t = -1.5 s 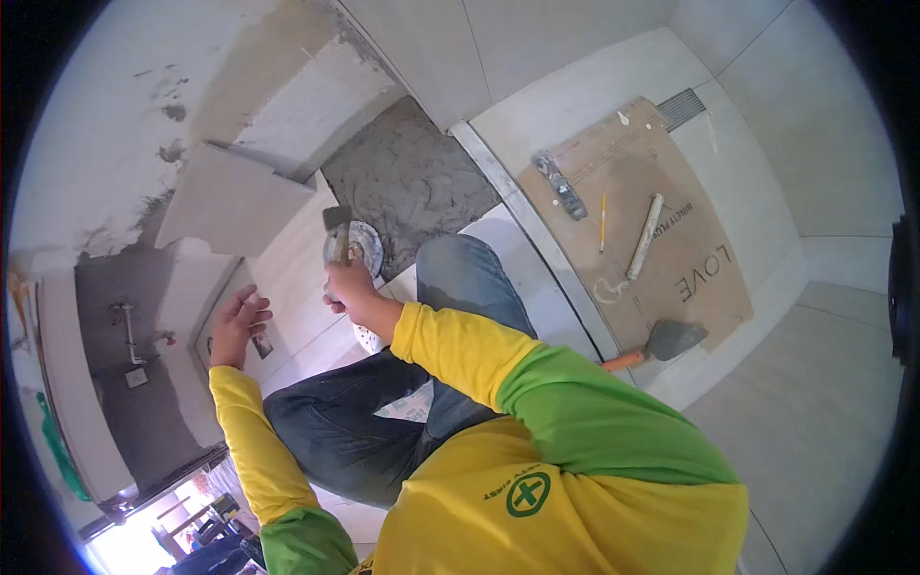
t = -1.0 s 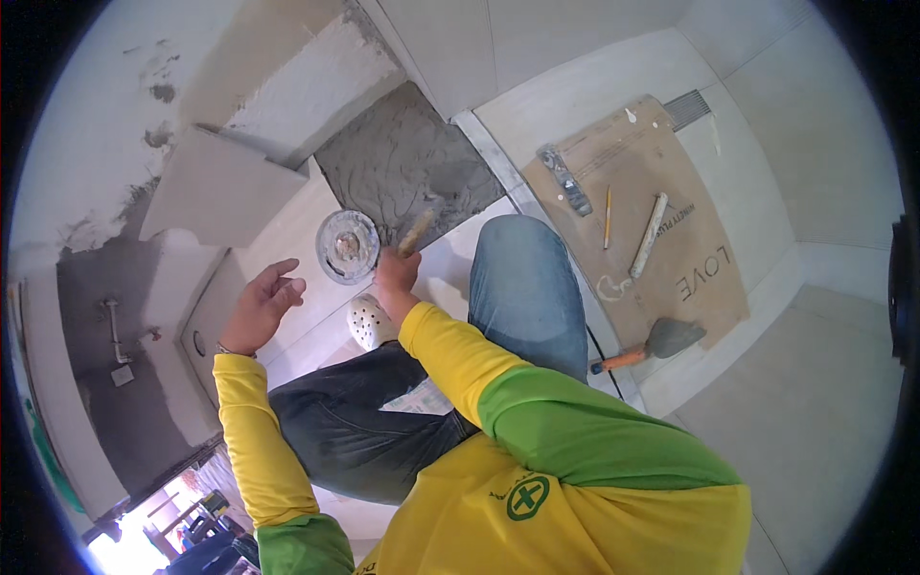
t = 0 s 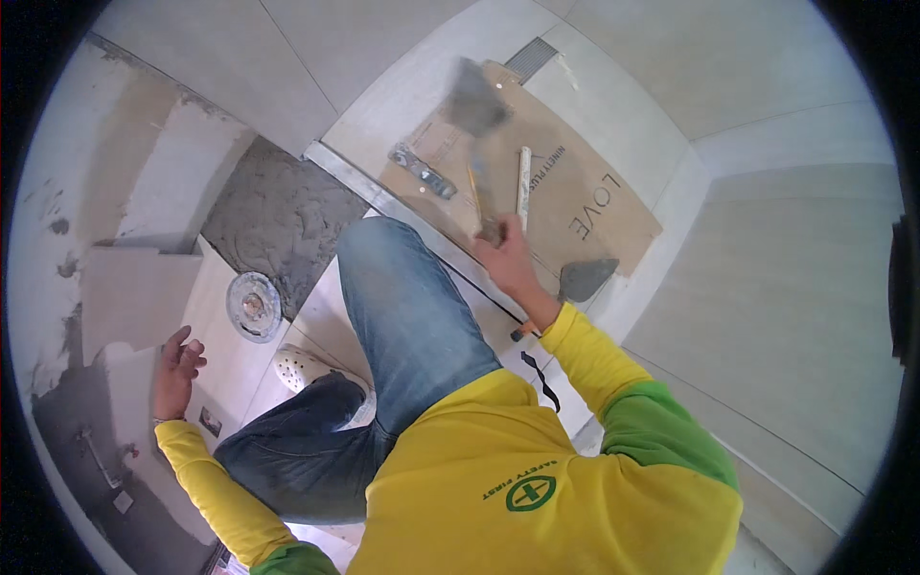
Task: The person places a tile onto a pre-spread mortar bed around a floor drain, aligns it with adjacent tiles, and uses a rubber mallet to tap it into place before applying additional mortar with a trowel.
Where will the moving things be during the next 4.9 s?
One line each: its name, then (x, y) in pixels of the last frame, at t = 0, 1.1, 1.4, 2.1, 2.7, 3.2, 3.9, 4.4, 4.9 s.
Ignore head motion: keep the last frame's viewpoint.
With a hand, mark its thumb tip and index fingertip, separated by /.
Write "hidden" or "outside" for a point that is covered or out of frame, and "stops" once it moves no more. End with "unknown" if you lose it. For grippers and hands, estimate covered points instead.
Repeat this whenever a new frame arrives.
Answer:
wooden-handled trowel: (477, 129) (552, 260) (570, 262) hidden hidden hidden hidden hidden hidden
beige tile with curved cutout: (137, 299) (137, 299) (137, 299) (128, 297) (150, 296) (132, 322) (206, 362) (228, 337) (236, 320)
left hand: (195, 341)/(190, 326) (189, 344)/(185, 331) (152, 344)/(157, 334) (103, 313)/(94, 321) (95, 290)/(83, 297) (109, 343)/(102, 349) (231, 423)/(236, 416) (210, 380)/(223, 383) (214, 368)/(230, 370)
right hand: (477, 235)/(491, 216) (539, 311)/(546, 316) (561, 312)/(568, 313) (436, 213)/(438, 210) (432, 207)/(439, 205) (223, 326)/(233, 315) (249, 353)/(252, 358) (275, 352)/(275, 348) (297, 335)/(296, 324)

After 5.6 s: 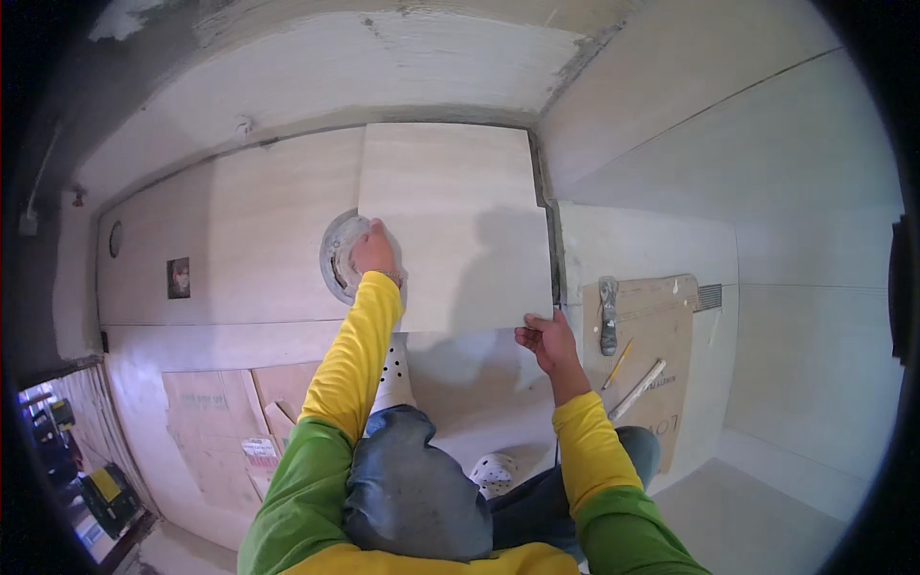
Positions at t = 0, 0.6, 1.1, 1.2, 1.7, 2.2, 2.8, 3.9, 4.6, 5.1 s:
beige tile with curved cutout: (460, 224) (475, 214) stops
left hand: (381, 215)/(383, 231) (403, 204)/(397, 221) (403, 204)/(410, 220) (401, 205)/(408, 221) (405, 205)/(408, 221) (403, 207)/(409, 222) (403, 204)/(411, 222) (428, 295)/(416, 285) (435, 313)/(417, 276) (422, 308)/(415, 281)
right hand: (529, 313)/(536, 305) (547, 297)/(555, 290) (554, 295)/(562, 286) (552, 295)/(556, 289) (550, 294)/(556, 288) (553, 292)/(556, 288) (547, 292)/(558, 286) (555, 288)/(550, 289) (558, 293)/(550, 293) (566, 284)/(566, 286)

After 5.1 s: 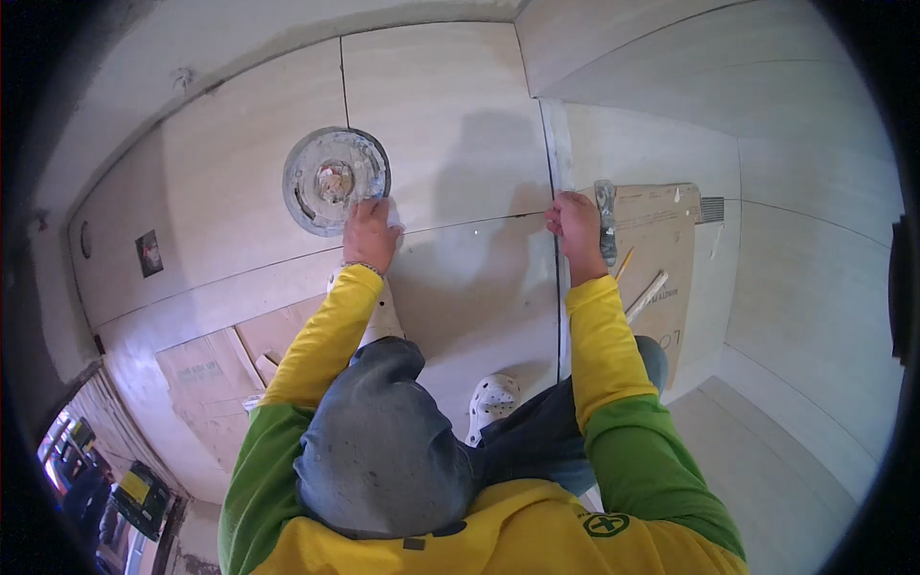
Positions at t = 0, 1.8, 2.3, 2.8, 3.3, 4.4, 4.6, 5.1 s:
left hand: (400, 227)/(388, 199) (372, 110)/(364, 88) (374, 114)/(368, 87) (366, 115)/(361, 83) (387, 83)/(365, 57) (369, 78)/(360, 65) (374, 87)/(356, 60) (379, 90)/(356, 59)
right hand: (557, 189)/(557, 190) (480, 155)/(492, 118) (476, 162)/(484, 120) (504, 167)/(497, 134) (508, 174)/(504, 141) (513, 145)/(518, 125) (561, 163)/(565, 150) (465, 252)/(490, 208)

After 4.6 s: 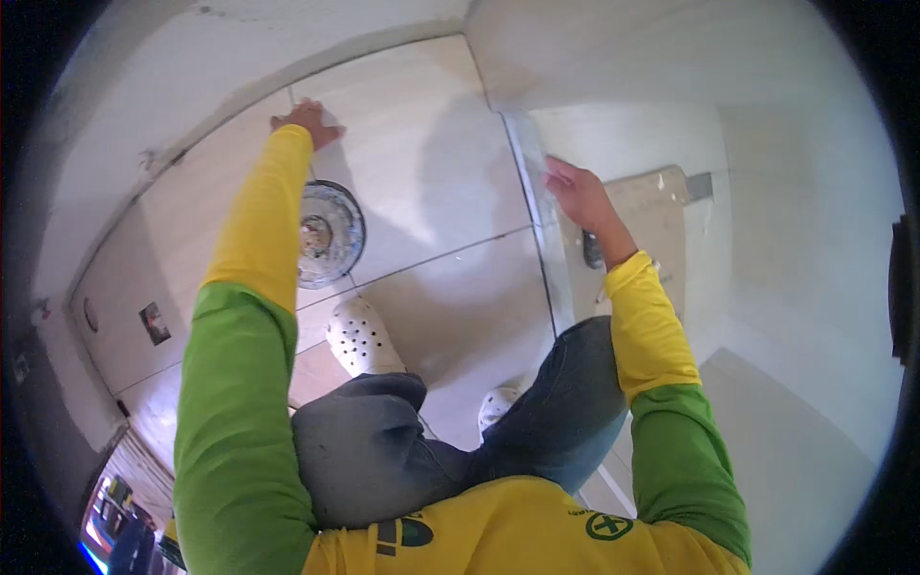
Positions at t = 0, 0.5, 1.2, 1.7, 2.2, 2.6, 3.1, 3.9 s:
left hand: (337, 127)/(315, 101) (343, 129)/(315, 100) (348, 123)/(325, 94) (262, 232)/(242, 210) (422, 297)/(407, 263) (427, 297)/(398, 263) (409, 302)/(402, 264) (218, 454)/(221, 396)
right hand: (535, 180)/(539, 163) (454, 280)/(472, 231) (470, 251)/(485, 217) (525, 288)/(536, 256) (492, 303)/(499, 270) (500, 306)/(507, 277) (492, 273)/(500, 251) (539, 272)/(545, 249)

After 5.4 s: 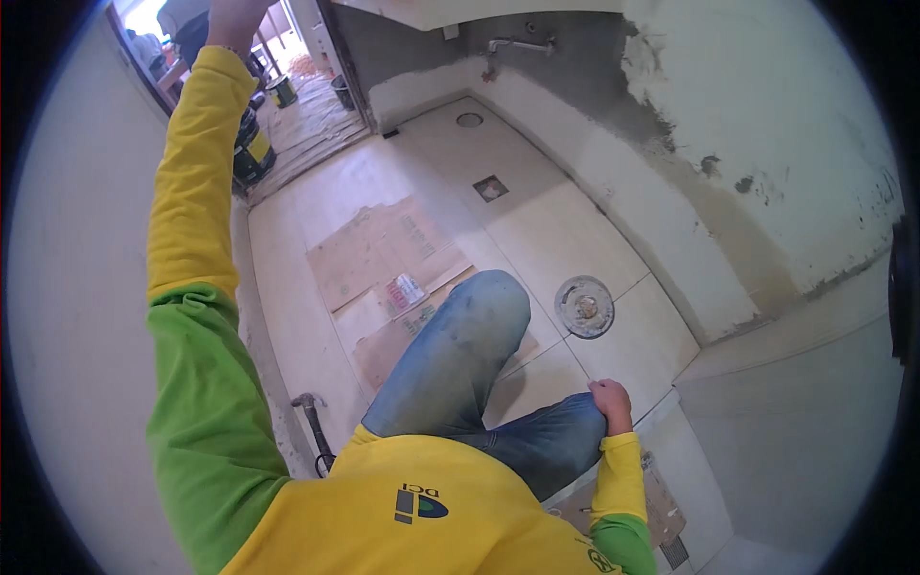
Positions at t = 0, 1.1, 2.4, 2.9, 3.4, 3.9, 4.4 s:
orange rubber mallet: hidden outside outside (601, 217) (596, 385) (622, 402) (657, 341)
left hand: outside outside outside (504, 242)/(511, 220) (560, 235)/(569, 206) (639, 294)/(641, 278) (632, 325)/(638, 304)
right hand: (592, 378)/(599, 384) outside outside (561, 207)/(574, 213) (584, 373)/(584, 376) (610, 404)/(608, 408) (643, 360)/(634, 368)

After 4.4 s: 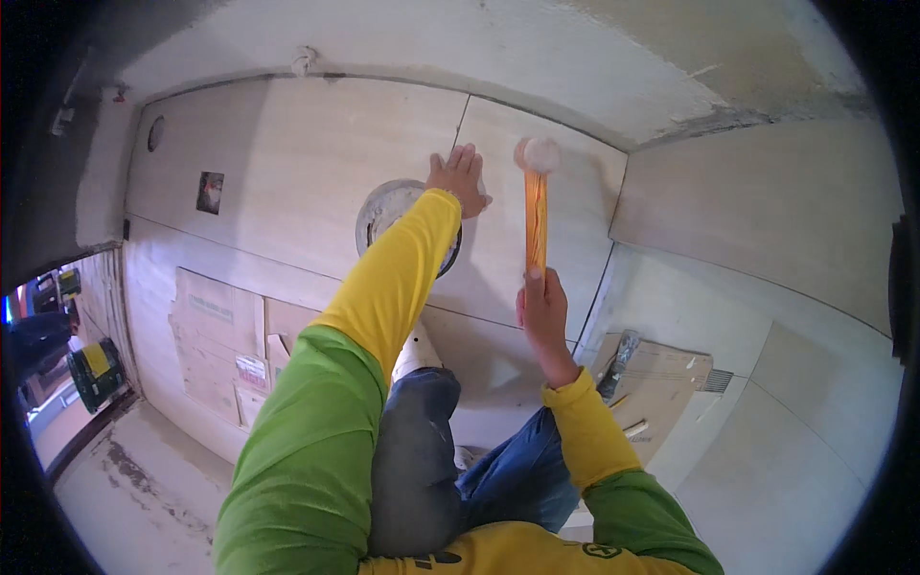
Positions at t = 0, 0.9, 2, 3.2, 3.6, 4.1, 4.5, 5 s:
orange rubber mallet: (536, 216) (523, 181) (525, 167) (511, 202) (532, 184) (508, 167) (506, 156) (560, 212)
left hand: (488, 193)/(477, 152) (480, 183)/(477, 147) (478, 192)/(471, 153) (497, 250)/(489, 213) (477, 200)/(470, 167) unknown
right hand: (529, 268)/(524, 282) (520, 207)/(514, 236) (524, 203)/(513, 236) (510, 240)/(510, 257) (518, 225)/(505, 240) (510, 198)/(512, 224) (503, 197)/(505, 232) (525, 243)/(532, 260)

